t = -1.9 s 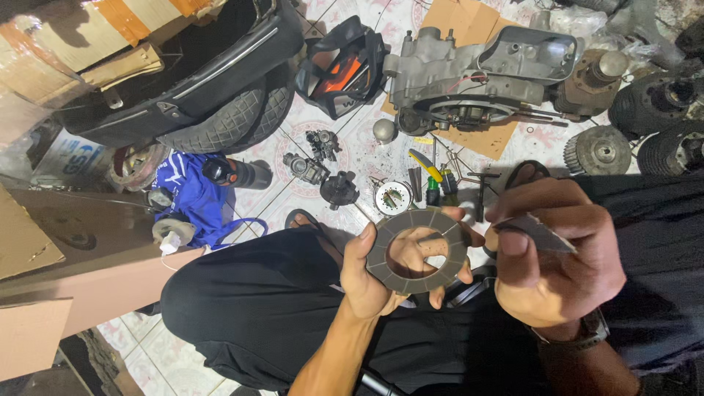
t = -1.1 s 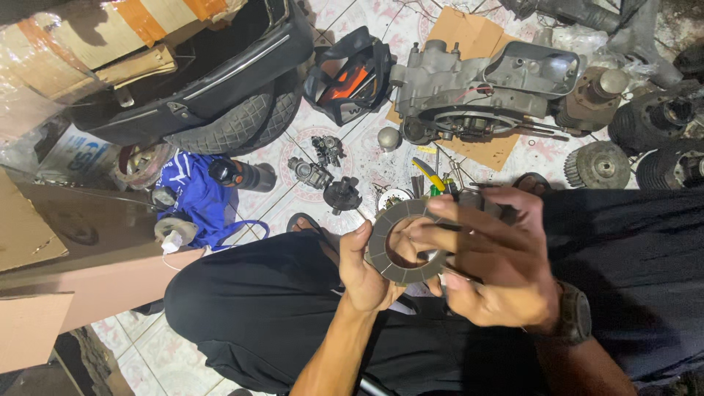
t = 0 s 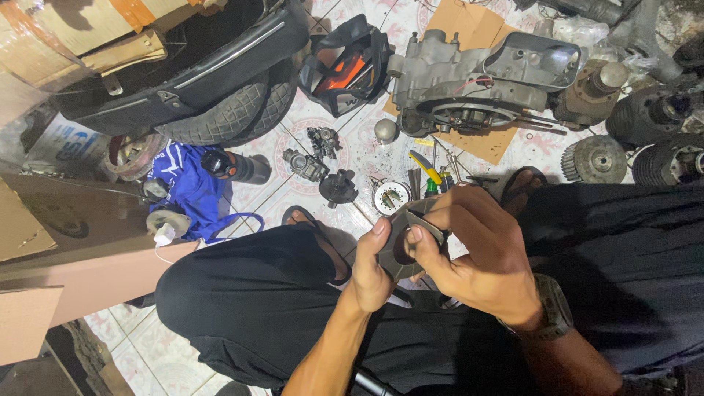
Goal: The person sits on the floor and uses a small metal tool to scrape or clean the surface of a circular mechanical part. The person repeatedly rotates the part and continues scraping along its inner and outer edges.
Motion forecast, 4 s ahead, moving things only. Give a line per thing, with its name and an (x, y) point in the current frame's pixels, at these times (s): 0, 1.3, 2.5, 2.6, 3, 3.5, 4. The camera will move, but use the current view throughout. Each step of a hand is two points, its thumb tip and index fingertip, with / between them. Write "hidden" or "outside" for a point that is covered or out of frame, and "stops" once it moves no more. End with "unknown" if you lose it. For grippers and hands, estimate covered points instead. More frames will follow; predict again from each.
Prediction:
small folded piece of sandpaper: (427, 227) (432, 223) (448, 212) stops
left hand: (385, 228)/(428, 251) (402, 224)/(433, 240) (375, 223)/(451, 235) (376, 227)/(454, 233) (381, 221)/(454, 227) (378, 215)/(454, 225) (361, 210)/(441, 227)
right hand: (415, 233)/(430, 236) (420, 219)/(443, 233) (432, 207)/(440, 208) (433, 207)/(443, 205) (435, 207)/(443, 205) stops

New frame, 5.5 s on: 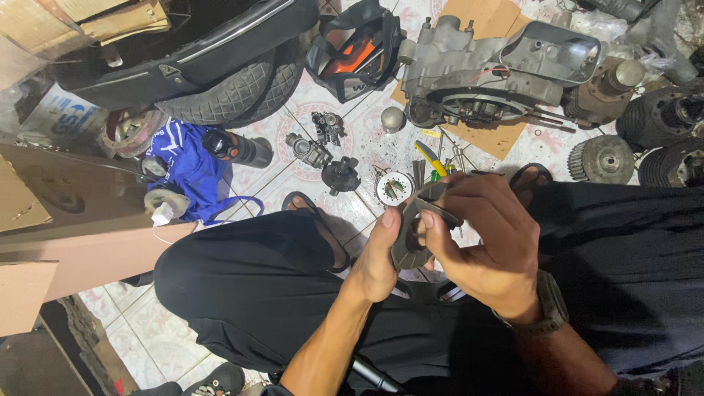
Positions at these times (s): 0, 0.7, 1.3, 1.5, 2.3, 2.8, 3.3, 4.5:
ring-shaped grooved clutch plate: (416, 227) (415, 227) (415, 226) (415, 228) (418, 228) (423, 225) (425, 224) (432, 225)
left hand: (393, 216)/(450, 214) (397, 212)/(449, 183) (395, 212)/(443, 180) (395, 214)/(443, 181) (401, 219)/(447, 182) (402, 218)/(446, 181) (405, 220)/(449, 182) (416, 221)/(457, 184)
right hand: (431, 216)/(440, 217) (427, 211)/(441, 210) (424, 209)/(436, 214) (428, 209)/(438, 214) (431, 208)/(443, 215) (430, 215)/(443, 220) (425, 216)/(434, 219) (442, 218)/(451, 229)

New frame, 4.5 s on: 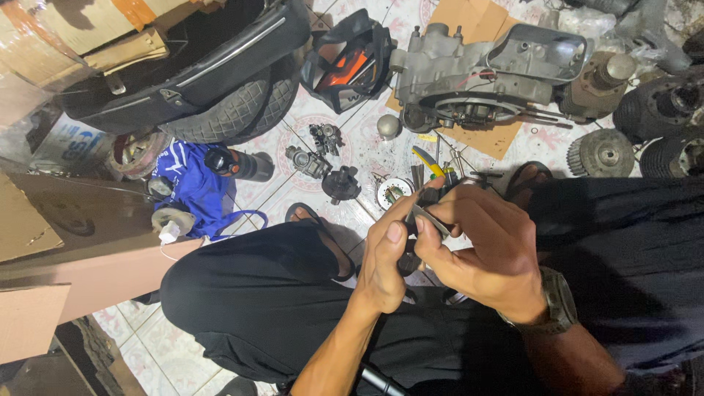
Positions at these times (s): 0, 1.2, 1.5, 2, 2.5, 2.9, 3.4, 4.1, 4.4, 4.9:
small folded piece of sandpaper: (432, 221) (433, 225) (434, 224) (511, 213) (444, 231) (437, 229) (434, 222) (409, 225) (417, 223) (418, 221)
left hand: (397, 228)/(440, 190) (398, 234)/(444, 194) (401, 233)/(449, 201) (371, 223)/(442, 192) (363, 228)/(449, 232) (363, 224)/(446, 227) (361, 216)/(448, 208) (369, 213)/(429, 247) (384, 215)/(427, 262) (388, 213)/(431, 254)
right hand: (425, 223)/(434, 234) (426, 228)/(438, 240) (426, 225)/(438, 233) (489, 212)/(501, 221) (427, 234)/(442, 228) (420, 237)/(438, 221) (420, 228)/(419, 216) (402, 229)/(406, 232) (403, 225)/(411, 229) (407, 223)/(417, 230)

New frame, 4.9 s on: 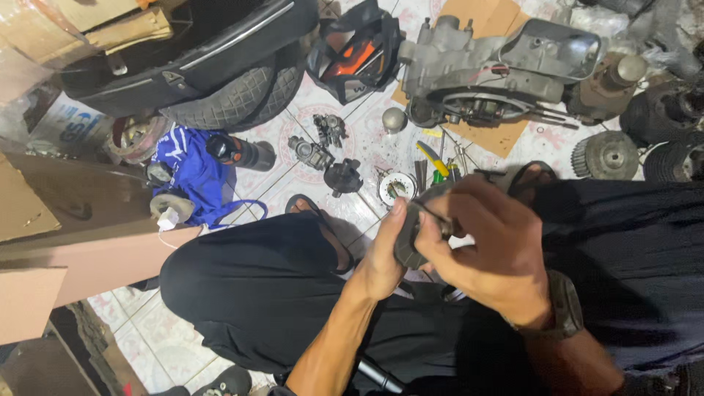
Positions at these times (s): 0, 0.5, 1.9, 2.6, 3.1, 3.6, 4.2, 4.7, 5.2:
ring-shaped grooved clutch plate: (418, 228) (423, 230) (434, 239) (425, 224) (413, 225) stops
small folded piece of sandpaper: (435, 216) (438, 217) (475, 187) (474, 191) (426, 215) stops
left hand: (400, 206)/(440, 250) (406, 210)/(434, 255) (389, 214)/(475, 224) (388, 200)/(461, 216) (389, 201)/(444, 205) (394, 203)/(436, 224) (396, 205)/(441, 211) (389, 204)/(425, 250) (393, 206)/(411, 234)
right hand: (424, 217)/(433, 225) (432, 224)/(449, 236) (460, 181)/(470, 179) (462, 181)/(469, 182) (417, 218)/(430, 229) (414, 217)/(430, 220) (415, 217)/(433, 228) (409, 215)/(425, 223) (412, 214)/(432, 226)

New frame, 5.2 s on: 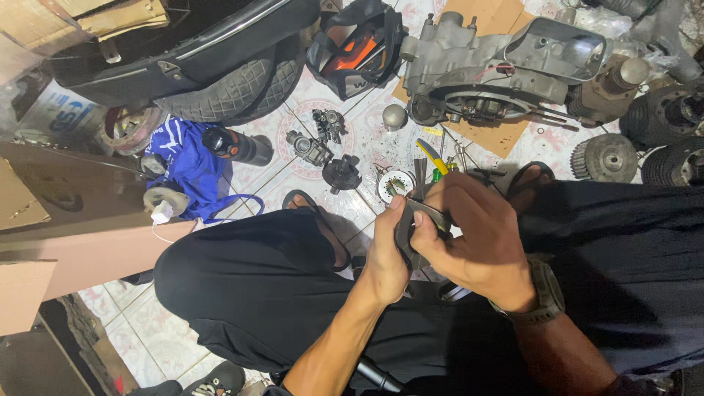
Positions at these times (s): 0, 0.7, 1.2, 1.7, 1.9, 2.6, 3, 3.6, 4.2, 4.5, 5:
small folded piece of sandpaper: (429, 212) (429, 212) (430, 210) (432, 217) (432, 219) (436, 237) (437, 242) (443, 243) (446, 243) stops
left hand: (396, 204)/(414, 233) (399, 203)/(437, 240) (398, 204)/(418, 231) (402, 201)/(437, 244) (401, 204)/(449, 211) (398, 222)/(447, 187) (397, 226)/(449, 187) (405, 224)/(454, 188) stops
right hand: (418, 214)/(438, 227) (421, 214)/(438, 227) (420, 214)/(435, 222) (425, 218)/(440, 226) (426, 222)/(441, 229) (423, 232)/(425, 234) (424, 237)/(423, 239) (426, 236)/(427, 239) (429, 242)/(427, 237) stops

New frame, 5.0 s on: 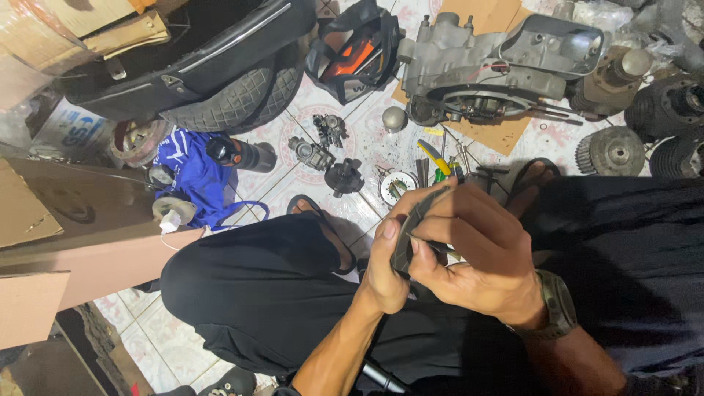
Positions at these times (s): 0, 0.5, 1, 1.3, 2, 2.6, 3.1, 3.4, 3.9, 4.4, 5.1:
ring-shaped grooved clutch plate: (414, 227) (416, 226) (414, 232) (416, 231) (407, 218) (403, 140) (410, 100) (418, 105) (412, 102) (435, 115) (435, 110)
small folded piece of sandpaper: (436, 244) (436, 242) (468, 229) (487, 222) (528, 206) (468, 91) (479, 28) (479, 22) (521, 6) (485, 45) (467, 61)
left hand: (392, 228)/(448, 191) (395, 226)/(447, 185) (373, 213)/(439, 204) (376, 211)/(439, 207) (354, 193)/(451, 188) (360, 119)/(373, 125) (358, 95)/(373, 90) (387, 100)/(423, 67) (376, 105)/(409, 56) (366, 100)/(433, 60) (385, 101)/(449, 57)
right hand: (417, 247)/(416, 241) (420, 246)/(417, 236) (423, 244)/(407, 235) (422, 257)/(401, 238) (509, 207)/(532, 165) (449, 98)/(446, 86) (457, 42)/(459, 21) (460, 35)/(471, 9) (499, 48)/outside (473, 73)/(484, 48) (458, 70)/(463, 60)

